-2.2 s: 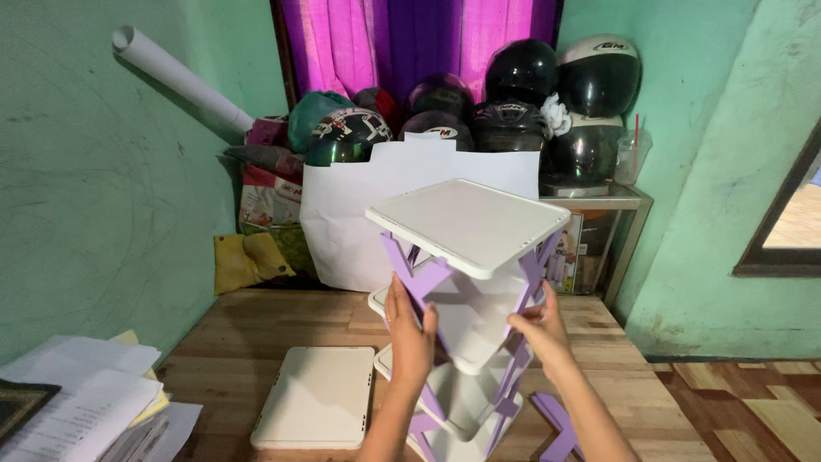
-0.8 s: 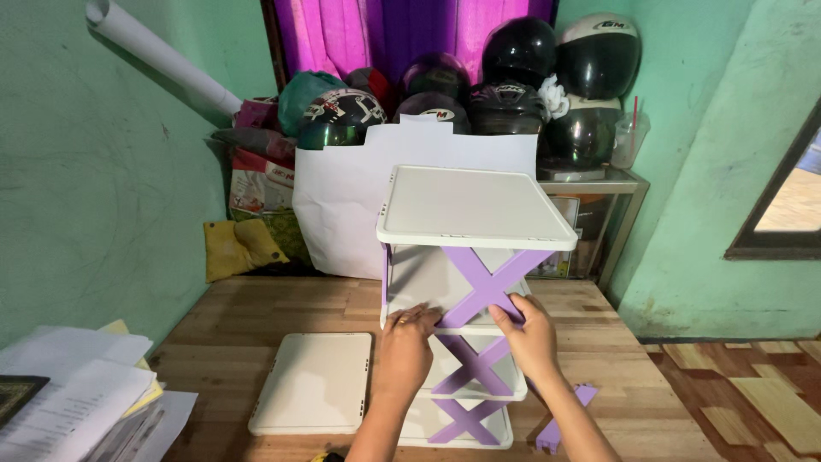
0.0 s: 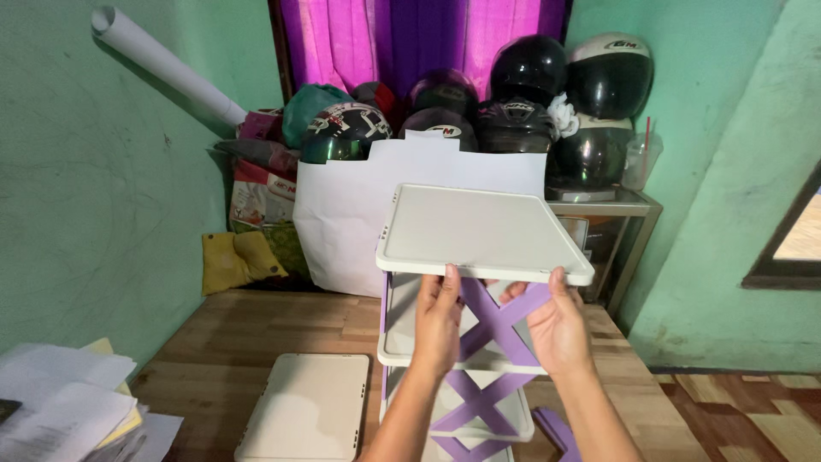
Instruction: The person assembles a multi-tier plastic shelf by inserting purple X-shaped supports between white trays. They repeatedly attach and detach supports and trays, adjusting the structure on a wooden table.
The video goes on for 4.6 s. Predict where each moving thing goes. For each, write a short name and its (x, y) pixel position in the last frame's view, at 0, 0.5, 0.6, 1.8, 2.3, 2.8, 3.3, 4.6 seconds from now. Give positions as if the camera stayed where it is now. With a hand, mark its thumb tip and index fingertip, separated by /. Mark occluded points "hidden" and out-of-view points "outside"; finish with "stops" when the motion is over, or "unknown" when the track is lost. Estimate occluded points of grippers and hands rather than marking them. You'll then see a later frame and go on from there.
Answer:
white square tray: (478, 234) (475, 235) (475, 235) (443, 193) (351, 313) (299, 377) (313, 404) (313, 400)
left hand: (446, 267)/(464, 261) (446, 263)/(460, 270) (445, 263)/(459, 270) (387, 247)/(393, 239) (218, 322)/(257, 311) (218, 392)/(222, 400) (247, 438)/(254, 439) (257, 405)/(234, 399)
right hand: (565, 268)/(528, 271) (556, 273)/(524, 276) (555, 273)/(524, 278) (589, 263)/(568, 243) (492, 317)/(479, 307) (347, 395)/(352, 385) (348, 427)/(353, 415) (355, 458)/(354, 440)

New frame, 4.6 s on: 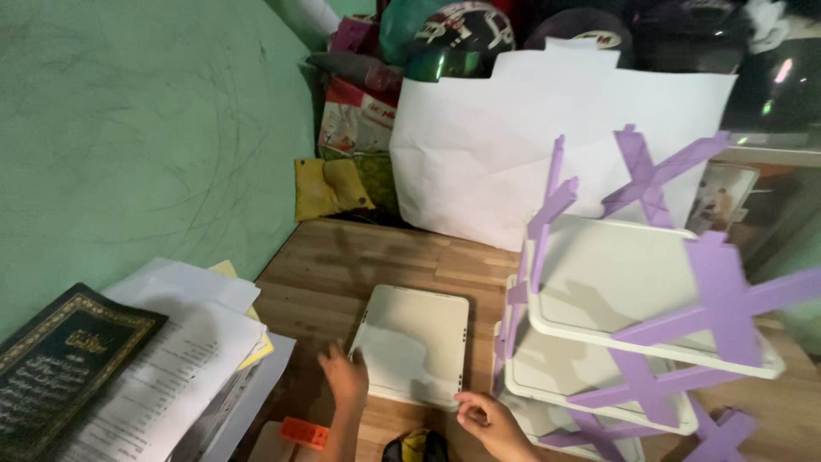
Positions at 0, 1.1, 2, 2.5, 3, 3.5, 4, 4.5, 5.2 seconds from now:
white and purple tiered shelf: (616, 344) (616, 344) (616, 344) (616, 344) (616, 344) (616, 344) (616, 344) (616, 344) (641, 363)
purple X-shaped support: (727, 305) (708, 312) (707, 309) (725, 314) outside (742, 451) (731, 453) outside outside
purple X-shaped support: (648, 181) (648, 181) (648, 181) (648, 181) (648, 181) (648, 181) (648, 181) (648, 181) (678, 182)
left hand: (357, 347)/(336, 338) (676, 351)/(650, 320) (677, 342)/(652, 313) (705, 358)/(679, 320) outside outside/(701, 453) outside/(692, 450) outside (593, 360)/(590, 316)
right hand: (459, 419)/(457, 399) (719, 365)/(760, 348) (717, 352)/(762, 335) (741, 364)/(771, 342) outside outside outside outside (700, 434)/(761, 386)

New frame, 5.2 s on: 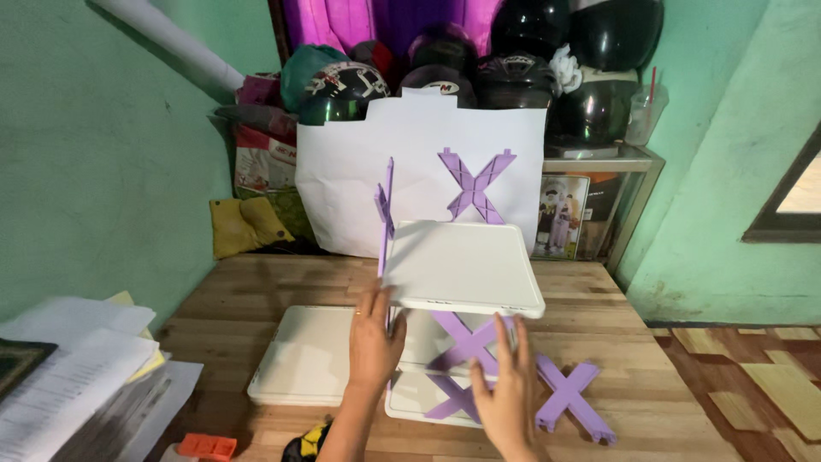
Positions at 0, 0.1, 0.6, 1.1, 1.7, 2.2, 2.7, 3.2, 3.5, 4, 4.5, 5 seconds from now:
white and purple tiered shelf: (455, 321) (457, 325) (447, 319) (428, 323) (440, 321) stops
purple X-shaped support: (386, 213) (387, 216) (385, 239) (407, 264) (450, 265) (448, 266) (450, 267) stops
purple X-shaped support: (473, 187) (472, 190) (430, 189) (390, 194) (376, 203) stops
left hand: (397, 316)/(391, 284) (391, 322)/(393, 291) (420, 342)/(422, 309) (476, 372)/(472, 329) (423, 305)/(396, 281) (427, 298)/(404, 287) (429, 296)/(405, 286) (431, 293)/(406, 287) stops
right hand: (474, 357)/(500, 315) (458, 363)/(491, 315) (477, 316)/(511, 290) (486, 307)/(499, 281) (501, 284)/(511, 266) (456, 299)/(475, 281) (457, 300)/(477, 278) (456, 299)/(477, 281) (456, 300)/(478, 280) (454, 297)/(478, 281) (454, 293)/(481, 282) (452, 290)/(479, 282)

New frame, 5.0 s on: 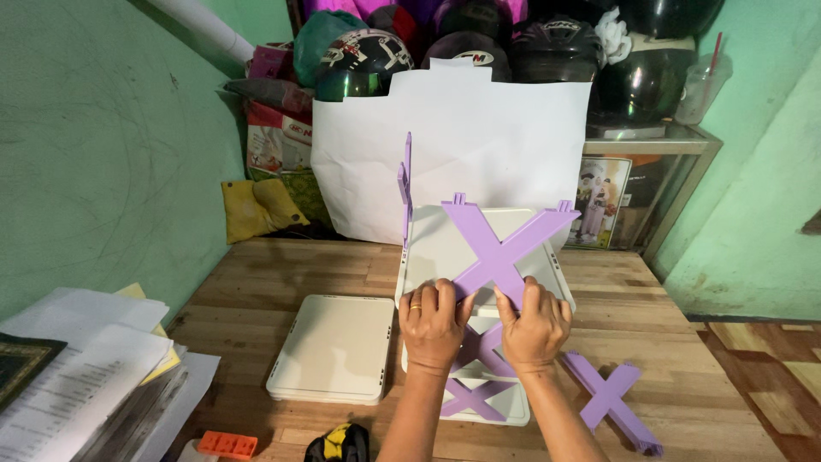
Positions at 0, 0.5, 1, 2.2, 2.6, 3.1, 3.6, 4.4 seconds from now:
purple X-shaped support: (496, 262) (496, 261) (496, 262) (496, 261) (496, 263) (480, 250) (504, 254) (629, 363)
left hand: (475, 288)/(443, 283) (475, 288)/(443, 283) (472, 291)/(442, 283) (468, 294)/(439, 285) (467, 293)/(439, 286) (468, 292)/(439, 287) (486, 300)/(456, 283) (616, 401)/(593, 378)
right hand: (495, 288)/(526, 279) (495, 289)/(527, 279) (494, 295)/(529, 280) (501, 297)/(526, 291) (520, 294)/(527, 290) (530, 267)/(517, 272) (556, 299)/(543, 298) (656, 419)/(662, 406)

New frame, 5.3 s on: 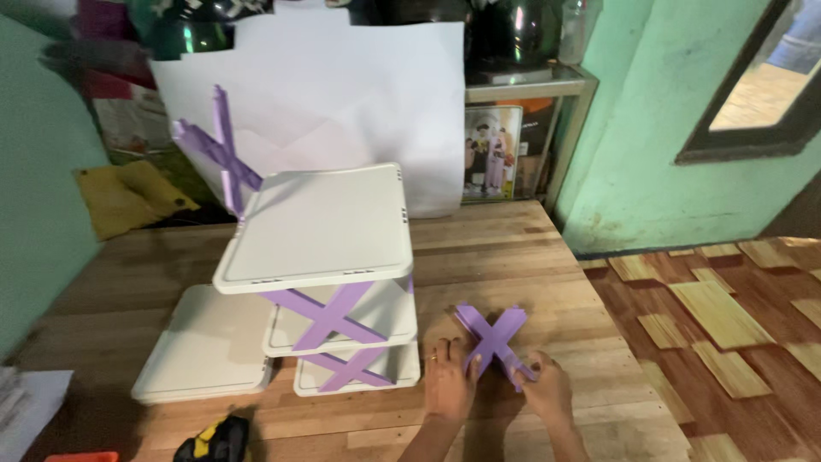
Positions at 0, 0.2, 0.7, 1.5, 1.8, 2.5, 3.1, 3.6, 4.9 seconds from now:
white and purple tiered shelf: (336, 289) (336, 289) (336, 289) (320, 294) (304, 303) (305, 301) (295, 294) stops
purple X-shaped support: (228, 157) (228, 157) (228, 157) (236, 192) (248, 204) (314, 218) (313, 222) (318, 225) (309, 224)
left hand: (476, 358)/(458, 339) (460, 342)/(452, 331) (239, 286)/(205, 265) (292, 341)/(275, 301) (270, 352)/(268, 314) (222, 300)/(189, 275) (263, 270)/(233, 250) (272, 265)/(243, 259) (261, 272)/(222, 255)
right hand: (515, 370)/(533, 354) (505, 346)/(512, 332) (398, 323)/(408, 288) (370, 273)/(395, 229) (318, 300)/(329, 272) (398, 284)/(362, 268) (303, 270)/(325, 248) (309, 267)/(328, 250) (282, 253)/(312, 229)

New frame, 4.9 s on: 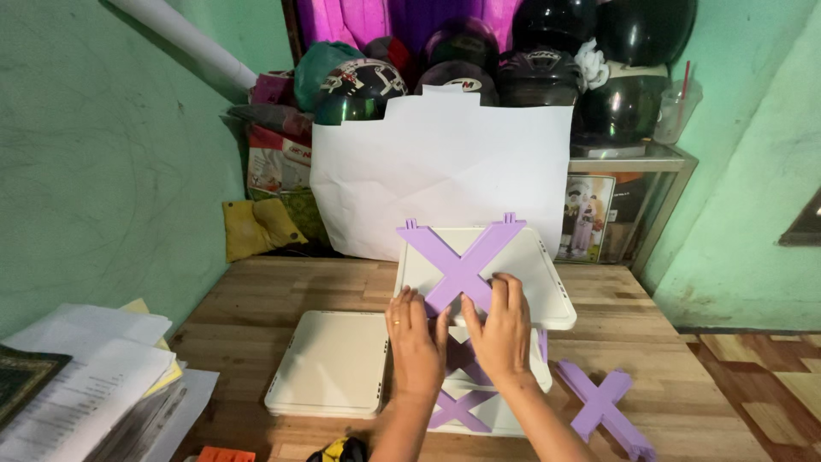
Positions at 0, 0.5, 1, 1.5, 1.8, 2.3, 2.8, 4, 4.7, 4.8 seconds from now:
purple X-shaped support: (460, 273) (464, 272) (463, 271) (462, 270) (463, 271) (465, 277) (468, 273) (646, 360) (609, 395) (606, 397)
left hand: (445, 310)/(419, 292) (452, 304)/(423, 294) (454, 300)/(426, 301) (454, 299)/(426, 303) (439, 308)/(429, 296) (425, 315)/(425, 306) (424, 300)/(420, 308) (622, 406)/(599, 383) (597, 432)/(571, 410) (600, 434)/(571, 408)
right hand: (466, 297)/(492, 280) (467, 295)/(493, 292) (467, 293)/(493, 294) (467, 293)/(495, 294) (468, 296)/(496, 283) (433, 321)/(449, 303) (435, 305)/(441, 311) (665, 416)/(671, 412) (626, 439)/(639, 436) (622, 439)/(637, 437)

